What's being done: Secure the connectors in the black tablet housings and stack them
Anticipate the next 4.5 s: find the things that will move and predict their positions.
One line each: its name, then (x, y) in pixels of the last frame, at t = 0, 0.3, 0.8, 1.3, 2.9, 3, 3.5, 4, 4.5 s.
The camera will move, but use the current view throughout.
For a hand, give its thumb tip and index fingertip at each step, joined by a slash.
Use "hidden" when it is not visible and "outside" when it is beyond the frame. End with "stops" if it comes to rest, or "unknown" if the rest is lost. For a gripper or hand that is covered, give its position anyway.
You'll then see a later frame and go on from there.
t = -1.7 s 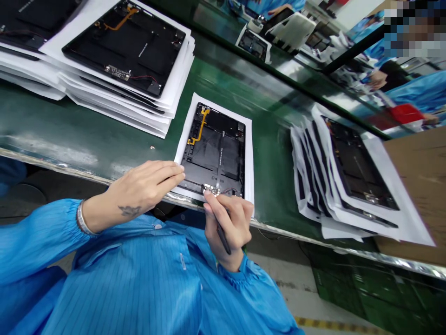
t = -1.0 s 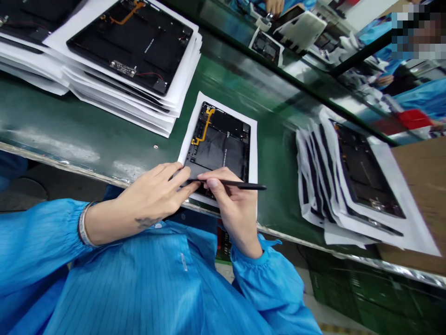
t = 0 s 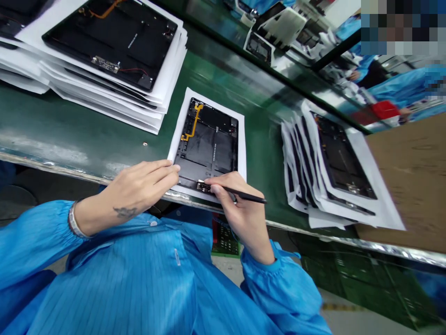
black plastic spudger tool: (235, 192) (230, 198) (228, 205) (250, 185) (260, 135) (259, 135) (256, 130) hidden hidden
black tablet housing on white sheet: (209, 147) (209, 148) (209, 147) (208, 149) hidden outside stops
left hand: (167, 181)/(180, 178) (185, 183)/(192, 177) (184, 184)/(191, 178) (168, 175)/(197, 173) unknown
right hand: (214, 184)/(206, 186) (210, 186)/(201, 188) (209, 192)/(200, 190) (227, 175)/(216, 176) (267, 123)/(231, 136) (263, 124)/(230, 136) (256, 129)/(240, 120) (357, 183)/(337, 177) (359, 189)/(338, 186)

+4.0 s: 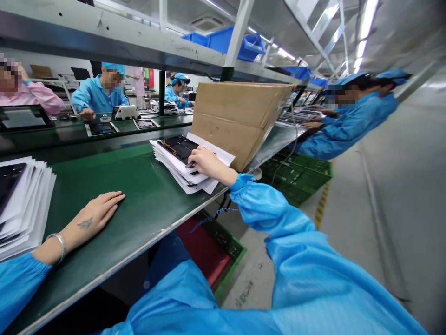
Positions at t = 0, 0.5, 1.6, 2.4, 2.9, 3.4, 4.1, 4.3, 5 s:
black plastic spudger tool: hidden hidden hidden (191, 177) (210, 202) (126, 246) (120, 253) (111, 260) (84, 255)
black tablet housing on white sheet: (183, 150) (183, 150) (183, 150) (187, 152) (122, 195) (112, 215) (105, 216) stops
left hand: (117, 207)/(124, 197) (117, 208)/(124, 197) (121, 207)/(128, 196) (179, 145)/(175, 148) (110, 192)/(104, 190) (76, 227)/(71, 201) (68, 283)/(81, 272) (63, 272)/(76, 262) (64, 259)/(75, 252)
right hand: (193, 165)/(187, 168) (195, 167)/(190, 172) (193, 170)/(189, 174) (192, 169)/(185, 173) (205, 197)/(181, 200) (108, 251)/(99, 256) (106, 256)/(89, 259) (97, 257)/(79, 260) (91, 248)/(89, 255)

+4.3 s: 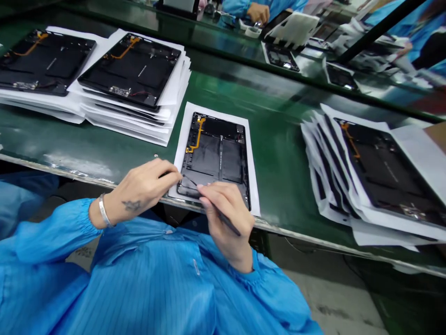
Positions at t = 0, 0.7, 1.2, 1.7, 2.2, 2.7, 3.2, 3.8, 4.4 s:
black plastic spudger tool: (223, 218) (185, 178) (203, 197) (197, 202) stops
left hand: (172, 181)/(181, 181) (178, 172)/(183, 172) (193, 180)/(186, 190) (184, 180)/(184, 182) (183, 184)/(185, 185) (180, 181)/(183, 183) (186, 182)/(184, 183) (185, 178)/(183, 180) (186, 177)/(183, 181)
right hand: (205, 198)/(195, 190) (192, 177)/(188, 182) (201, 186)/(197, 192) (192, 189)/(188, 195) (194, 188)/(186, 192) (193, 188)/(184, 191) (194, 187)/(187, 189) stops

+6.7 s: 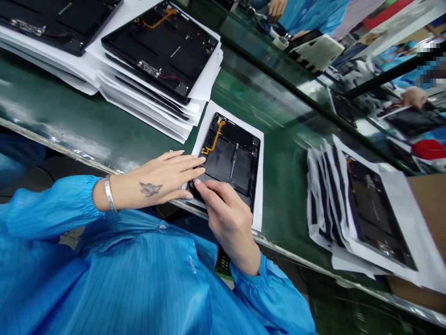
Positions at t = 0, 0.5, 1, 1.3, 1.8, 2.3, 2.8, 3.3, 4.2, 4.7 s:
black plastic spudger tool: hidden hidden hidden hidden (284, 230) (216, 234) (242, 243) (235, 204) (254, 227) (246, 234)
left hand: (191, 193)/(204, 171) (190, 192)/(204, 172) (188, 193)/(204, 171) (187, 193)/(203, 171) (191, 195)/(196, 184) (188, 198)/(198, 187) (191, 205)/(201, 189) (192, 210)/(203, 190) (201, 196)/(203, 193) (203, 201)/(209, 194)
right hand: (206, 195)/(194, 182) (203, 195)/(194, 186) (208, 192)/(196, 185) (210, 197)/(195, 185) (260, 210)/(238, 185) (201, 215)/(200, 199) (224, 217)/(219, 208) (213, 191)/(202, 193) (232, 209)/(224, 206) (224, 216)/(213, 209)

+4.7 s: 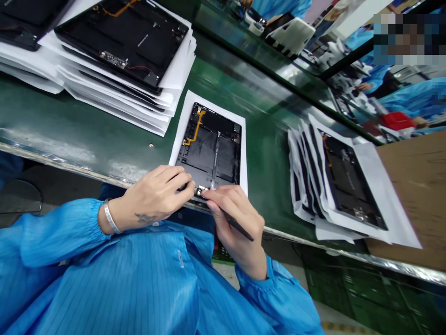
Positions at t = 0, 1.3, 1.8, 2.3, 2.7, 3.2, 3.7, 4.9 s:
black plastic spudger tool: (229, 217) (293, 234) (253, 237) (263, 226) (277, 221) (277, 219) (267, 212) (266, 227)
black tablet housing on white sheet: (211, 153) (230, 160) (230, 159) (225, 160) (221, 159) (220, 158) (223, 158) (223, 155)
left hand: (188, 191)/(193, 184) (183, 191)/(195, 186) (214, 197)/(221, 193) (210, 204)/(222, 196) (211, 206)/(223, 198) (213, 206)/(226, 198) (212, 204)/(220, 197) (209, 204)/(222, 198)
right hand: (208, 202)/(196, 197) (274, 213)/(260, 204) (240, 215)/(240, 206) (248, 208)/(247, 203) (259, 205)/(252, 203) (257, 205)/(251, 202) (247, 203)/(238, 204) (243, 215)/(232, 211)

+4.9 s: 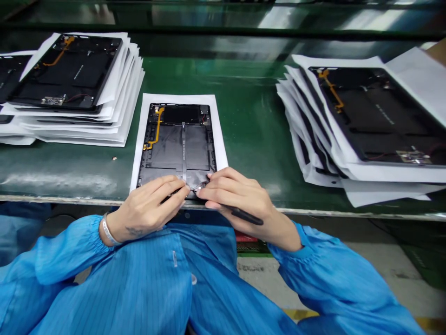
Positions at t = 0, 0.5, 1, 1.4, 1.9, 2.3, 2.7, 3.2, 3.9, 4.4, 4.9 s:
black plastic spudger tool: (233, 210) (232, 205) (233, 200) (232, 207) (236, 200) (234, 197) (232, 195) (232, 178) (254, 171) (235, 187) (234, 192)
right hand: (205, 203)/(196, 201) (206, 202)/(197, 199) (207, 198)/(200, 198) (206, 202)/(199, 200) (207, 198)/(201, 198) (207, 196)/(199, 197) (207, 195)/(200, 197) (209, 184)/(201, 188) (230, 173)/(221, 180) (208, 187)/(200, 189) (210, 192)/(202, 194)

